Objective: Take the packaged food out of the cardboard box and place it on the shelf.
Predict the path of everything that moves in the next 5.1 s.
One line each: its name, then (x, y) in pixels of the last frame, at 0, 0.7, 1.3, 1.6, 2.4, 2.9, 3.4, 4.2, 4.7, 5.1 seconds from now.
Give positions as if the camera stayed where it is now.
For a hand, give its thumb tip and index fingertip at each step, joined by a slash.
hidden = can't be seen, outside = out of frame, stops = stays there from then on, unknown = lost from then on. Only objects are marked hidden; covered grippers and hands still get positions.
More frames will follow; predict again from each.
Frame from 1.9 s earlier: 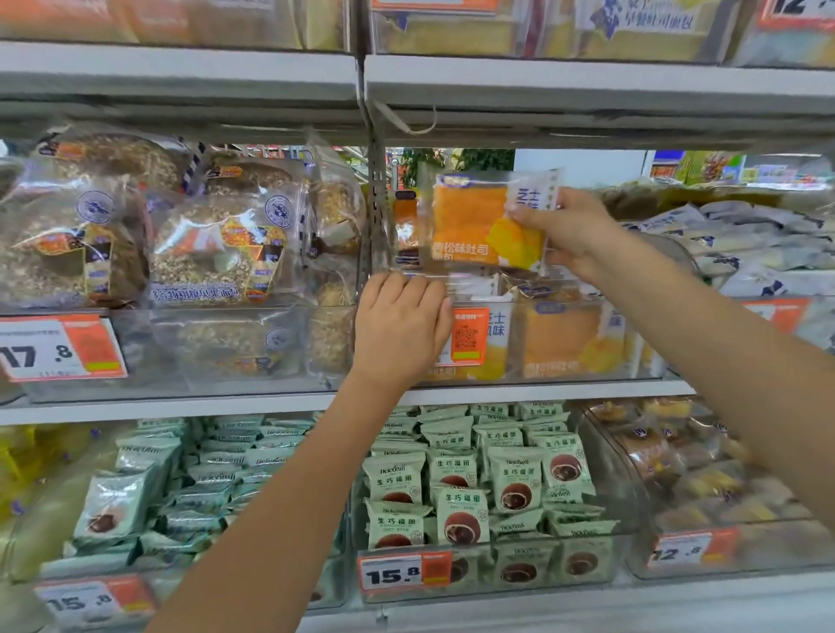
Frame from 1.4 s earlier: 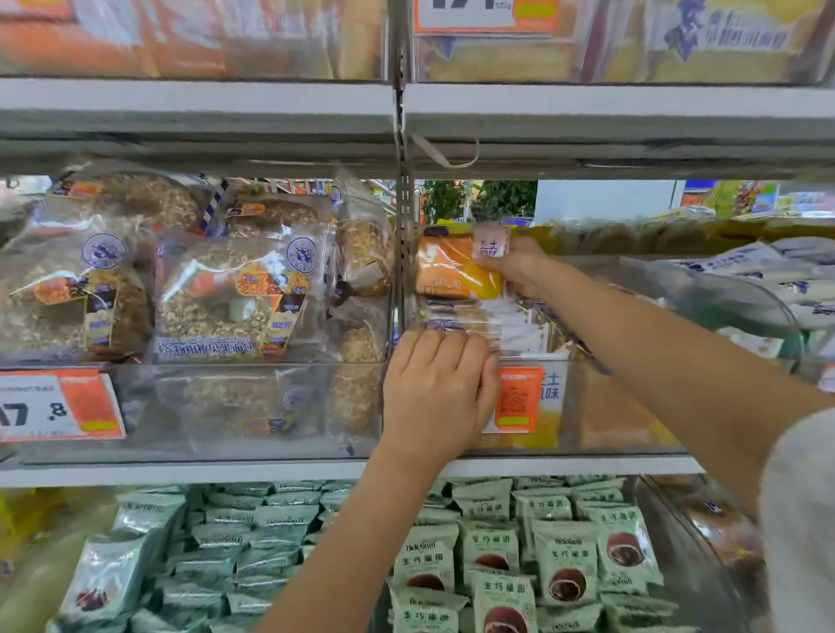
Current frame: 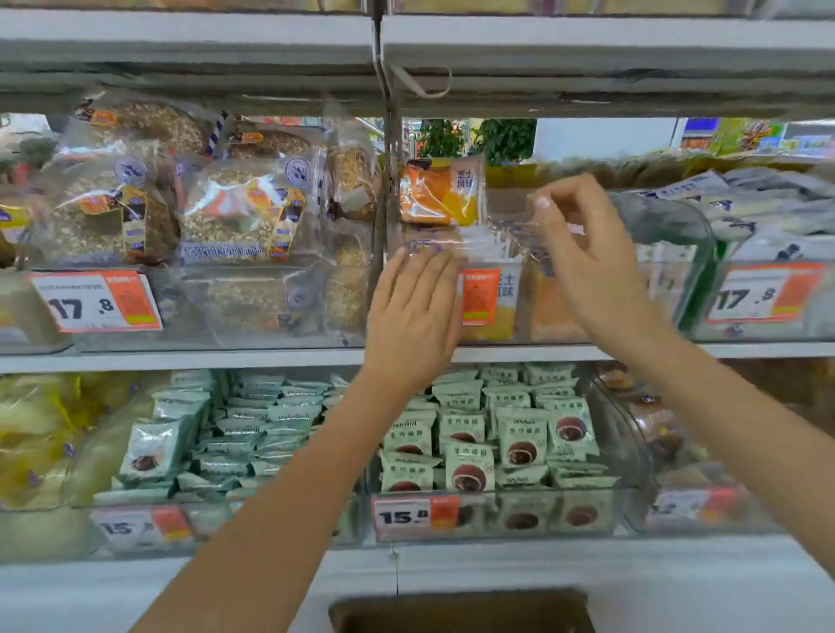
orange toast packet: hidden outside outside outside outside outside outside (532, 206) (444, 187) (444, 184)
left hand: (454, 289)/(449, 263) outside outside outside outside outside outside (400, 251)/(400, 284) (464, 239)/(442, 275) (466, 239)/(443, 274)
right hand: (540, 197)/(531, 200) outside outside outside outside outside outside (565, 183)/(559, 185) (459, 152)/(473, 148) (463, 149)/(479, 144)

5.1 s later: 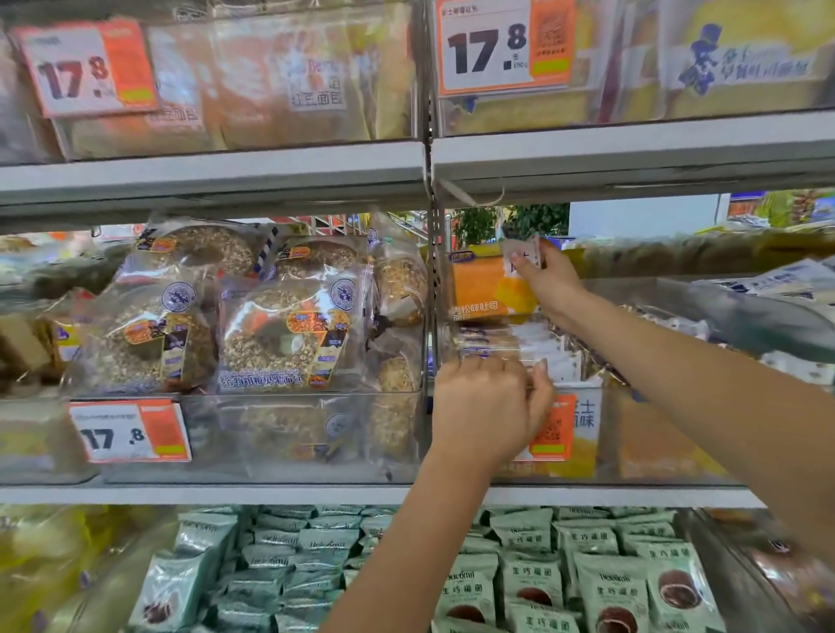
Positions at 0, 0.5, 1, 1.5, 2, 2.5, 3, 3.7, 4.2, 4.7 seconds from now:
orange toast packet: (493, 281) (493, 290) (495, 309) stops
orange toast packet: outside outside outside outside outside outside outside outside (692, 366) (521, 257)
left hand: (529, 357)/(502, 393) (527, 356)/(502, 393) (546, 408)/(526, 375) outside outside outside outside outside (522, 380)/(510, 398) (530, 354)/(510, 390)
right hand: (513, 247)/(528, 239) (507, 271)/(548, 265) (594, 402)/(617, 376) outside outside outside outside outside (698, 329)/(701, 319) (530, 241)/(544, 230)

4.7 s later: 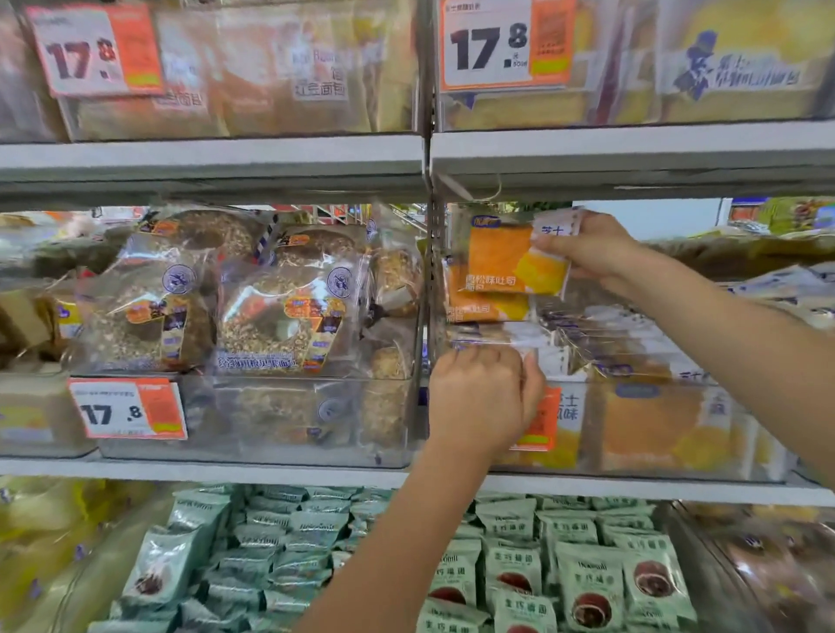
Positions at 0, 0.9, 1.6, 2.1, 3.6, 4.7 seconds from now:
orange toast packet: (515, 253) (495, 283) (499, 294) stops
orange toast packet: outside outside outside outside outside (637, 615)
left hand: (518, 347)/(499, 381) (515, 340)/(500, 373) (518, 351)/(501, 373) outside outside (480, 568)/(473, 541)
right hand: (525, 238)/(540, 228) (508, 274)/(524, 256) (538, 291)/(574, 252) outside outside outside/(662, 577)

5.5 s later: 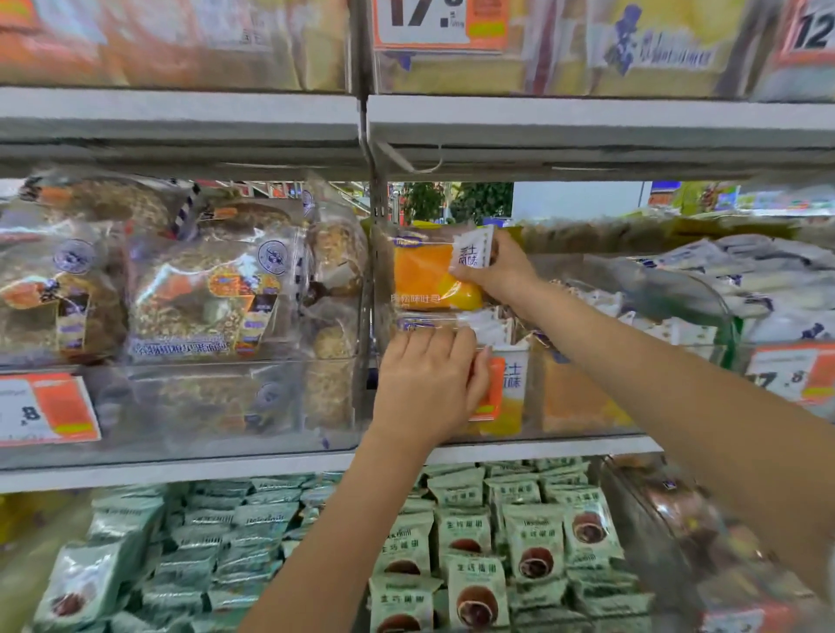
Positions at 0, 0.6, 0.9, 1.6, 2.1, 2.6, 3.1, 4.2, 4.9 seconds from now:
orange toast packet: (440, 270) (437, 269) (441, 269) hidden hidden hidden hidden (453, 306) hidden
orange toast packet: outside outside outside outside outside outside outside (529, 464) (431, 269)
left hand: (475, 334)/(451, 341) (471, 334)/(452, 343) (475, 335)/(454, 340) outside outside outside outside (380, 500)/(397, 489) (476, 355)/(455, 348)
right hand: (446, 267)/(473, 240) (455, 258)/(488, 242) (468, 283)/(506, 234) outside outside outside outside (554, 430)/(554, 425) (444, 248)/(489, 220)

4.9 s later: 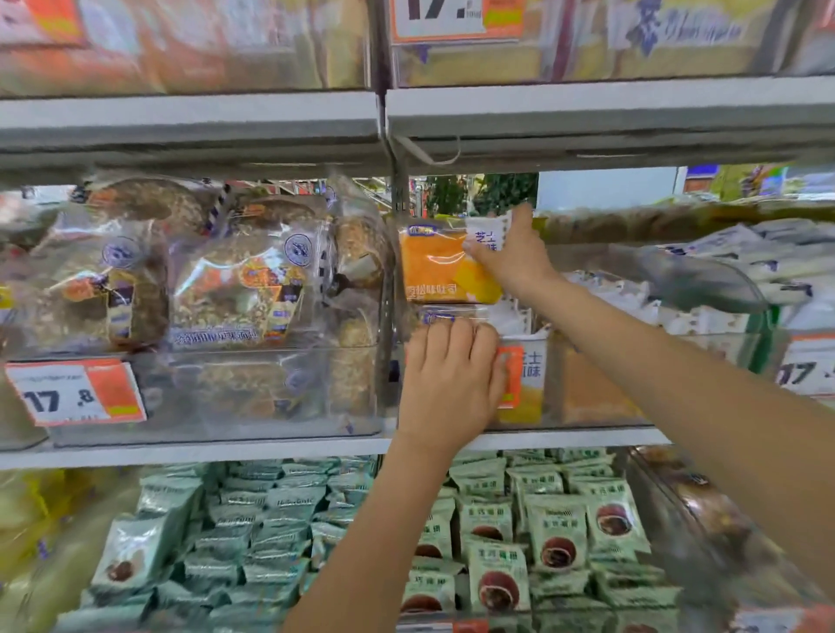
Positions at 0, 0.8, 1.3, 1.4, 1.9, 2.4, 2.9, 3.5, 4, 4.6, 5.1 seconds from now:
orange toast packet: (451, 261) (455, 282) (455, 282) (455, 282) (455, 282) (455, 282) (455, 282) (455, 282) (455, 282) (455, 282) hidden
orange toast packet: outside outside outside outside outside outside outside outside outside (489, 223) (458, 264)
left hand: (495, 344)/(474, 337) (502, 433)/(491, 372) outside outside outside outside outside outside outside (457, 331)/(449, 324) (458, 334)/(449, 333)
right hand: (463, 239)/(509, 211) (540, 292)/(574, 253) outside outside outside outside outside outside outside (523, 212)/(526, 203) (481, 252)/(515, 231)

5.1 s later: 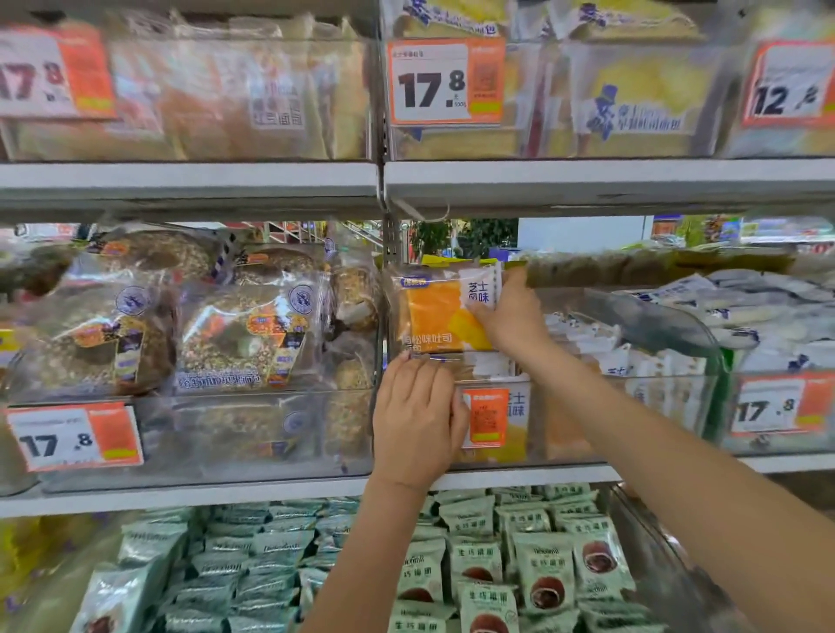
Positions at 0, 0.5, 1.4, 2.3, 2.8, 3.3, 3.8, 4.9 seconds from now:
orange toast packet: (446, 308) (448, 308) hidden hidden hidden (450, 337) (450, 337) hidden
orange toast packet: hidden hidden outside outside outside outside (486, 276) (454, 341)
left hand: (448, 376)/(440, 374) (452, 381)/(443, 359) outside outside outside outside (473, 373)/(463, 360) outside
right hand: (467, 298)/(498, 279) (478, 305)/(542, 258) outside outside outside outside (510, 274)/(513, 262) outside

